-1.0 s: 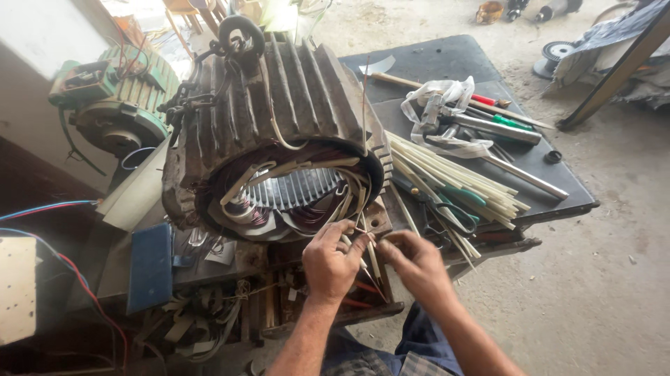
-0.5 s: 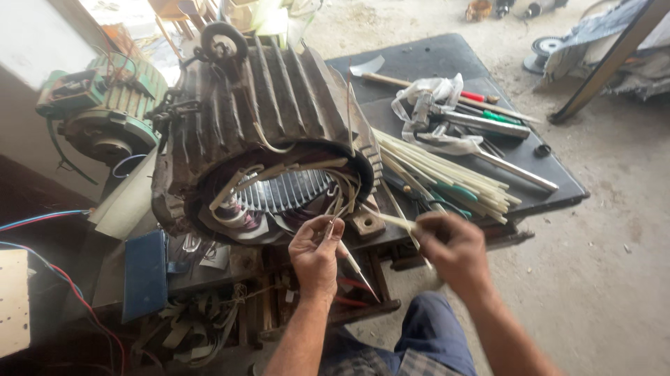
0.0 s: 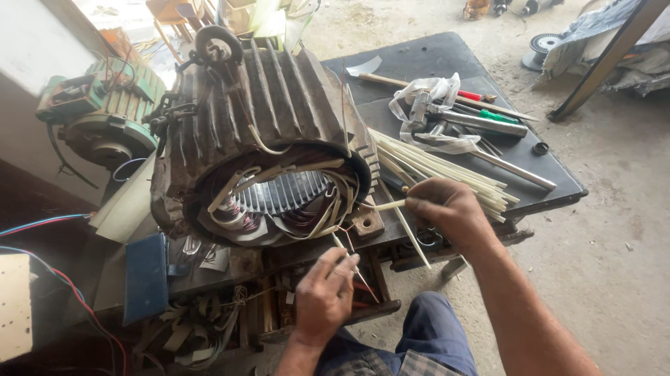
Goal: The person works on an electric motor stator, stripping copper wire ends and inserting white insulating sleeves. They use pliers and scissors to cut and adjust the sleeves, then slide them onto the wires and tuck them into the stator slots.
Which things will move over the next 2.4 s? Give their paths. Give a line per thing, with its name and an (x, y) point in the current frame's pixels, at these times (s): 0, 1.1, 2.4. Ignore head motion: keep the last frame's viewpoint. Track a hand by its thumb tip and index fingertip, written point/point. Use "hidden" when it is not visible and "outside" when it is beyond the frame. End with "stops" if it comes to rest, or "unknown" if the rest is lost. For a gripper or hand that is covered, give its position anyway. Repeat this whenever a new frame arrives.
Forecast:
short white insulating sleeve: (393, 205) (378, 222) (371, 210)
copper lead wire with white sleeve: (351, 262) (371, 246) (351, 234)
left hand: (351, 263)/(354, 253) (378, 246)/(376, 233) (371, 216)/(376, 208)
right hand: (408, 205)/(406, 197) (396, 224)/(393, 217) (381, 209)/(384, 222)

